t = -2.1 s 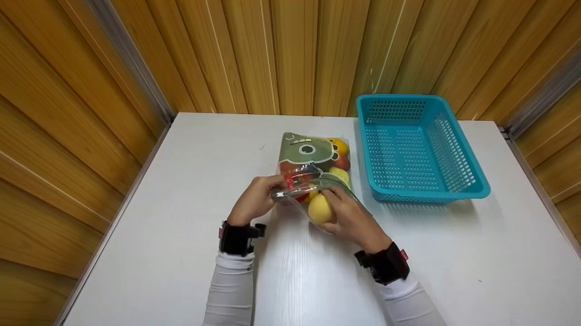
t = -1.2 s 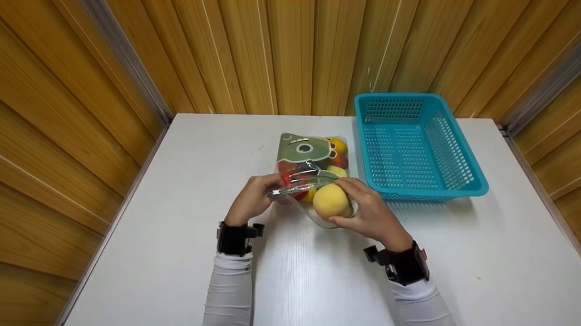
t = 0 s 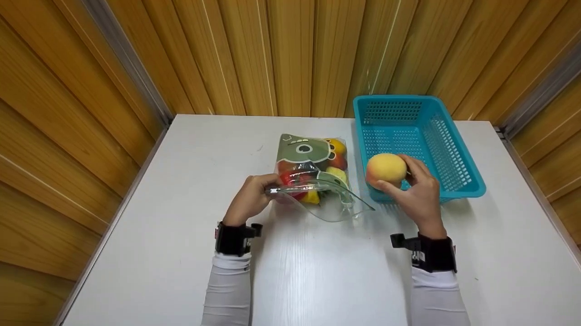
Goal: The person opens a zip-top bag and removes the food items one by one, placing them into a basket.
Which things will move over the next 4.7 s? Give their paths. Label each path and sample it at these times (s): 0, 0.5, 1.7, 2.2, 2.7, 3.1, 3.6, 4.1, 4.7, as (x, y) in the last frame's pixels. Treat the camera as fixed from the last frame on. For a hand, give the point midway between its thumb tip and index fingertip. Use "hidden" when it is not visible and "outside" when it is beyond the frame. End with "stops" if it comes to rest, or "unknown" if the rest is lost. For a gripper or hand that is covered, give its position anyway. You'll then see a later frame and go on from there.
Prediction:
yellow-pink peach: (386, 170) (390, 169) (384, 177) (402, 177) stops
right hand: (393, 172) (396, 170) (393, 177) (369, 183) (332, 211) (320, 209) (312, 200) (305, 192) (305, 194)

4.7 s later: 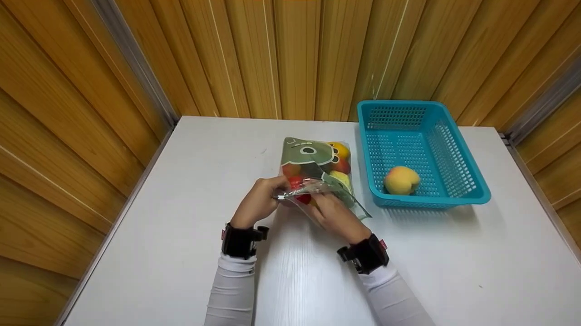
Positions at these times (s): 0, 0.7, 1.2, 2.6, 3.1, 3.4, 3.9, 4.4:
red bell pepper: (299, 189) (299, 189) (303, 188) (307, 192) (316, 194) (326, 205) (347, 203) (375, 181)
left hand: (286, 199) (295, 201) (297, 203) (304, 207) (299, 199) stops
right hand: (308, 197) (310, 194) (307, 195) (306, 199) (317, 198) (329, 208) (350, 207) (383, 184)

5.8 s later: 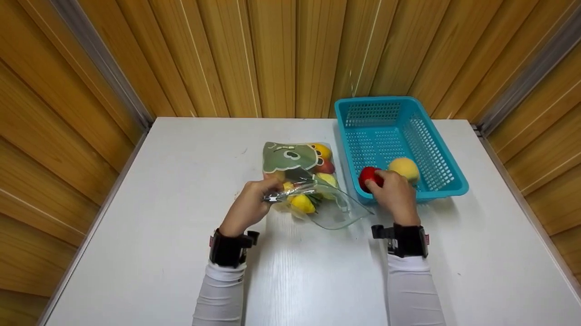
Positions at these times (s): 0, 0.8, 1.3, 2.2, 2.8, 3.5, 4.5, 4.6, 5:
small yellow lemon: (302, 204) (302, 204) (302, 204) (300, 207) (310, 211) (378, 169) (396, 179) (394, 187) (394, 187)
right hand: (378, 179) (332, 213) (302, 211) (298, 209) (314, 211) (387, 171) (404, 174) (403, 173) (378, 170)

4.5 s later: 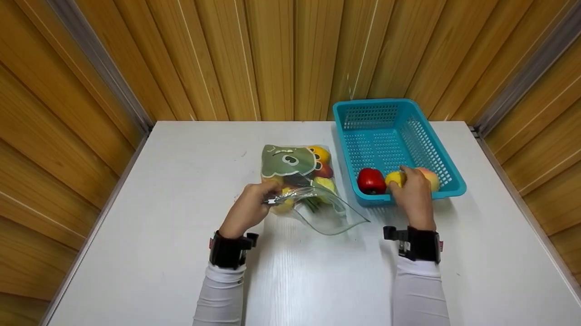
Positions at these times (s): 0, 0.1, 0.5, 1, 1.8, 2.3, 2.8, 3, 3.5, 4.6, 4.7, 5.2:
orange carrot with green top: (303, 194) (303, 194) (303, 194) (303, 194) (298, 189) (295, 186) (295, 187) (295, 187) (298, 194) (319, 203) (323, 202) (341, 198)
right hand: (402, 176) (402, 175) (376, 172) (330, 209) (304, 211) (308, 216) (310, 219) (309, 220) (310, 216) (344, 199) (349, 198) (374, 191)

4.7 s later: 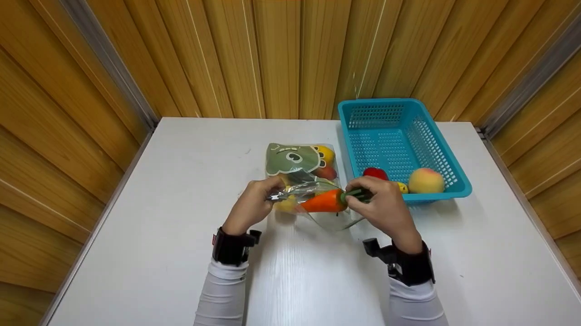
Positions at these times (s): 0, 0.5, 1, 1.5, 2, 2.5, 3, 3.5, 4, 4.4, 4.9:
orange carrot with green top: (327, 201) (346, 197) (372, 183) (389, 150) (381, 157) (361, 152) stops
right hand: (353, 197) (378, 191) (414, 180) (418, 163) (400, 167) (376, 171) (371, 172) (339, 206) (318, 212) (322, 207) (327, 201)

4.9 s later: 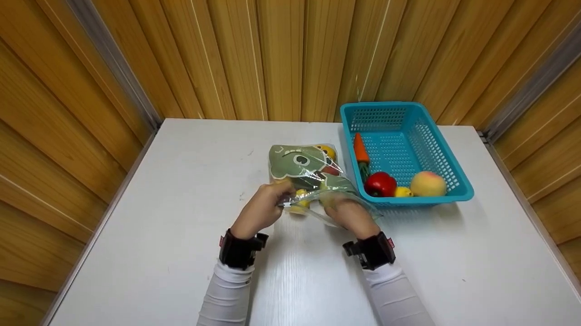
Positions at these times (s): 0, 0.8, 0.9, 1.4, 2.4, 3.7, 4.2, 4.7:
pale yellow-green cabbage: (328, 197) (323, 202) (321, 201) (319, 204) (340, 211) (376, 171) (397, 164) (403, 168)
right hand: (329, 204) (330, 205) (330, 205) (326, 211) (346, 212) (387, 173) (407, 165) (414, 169)

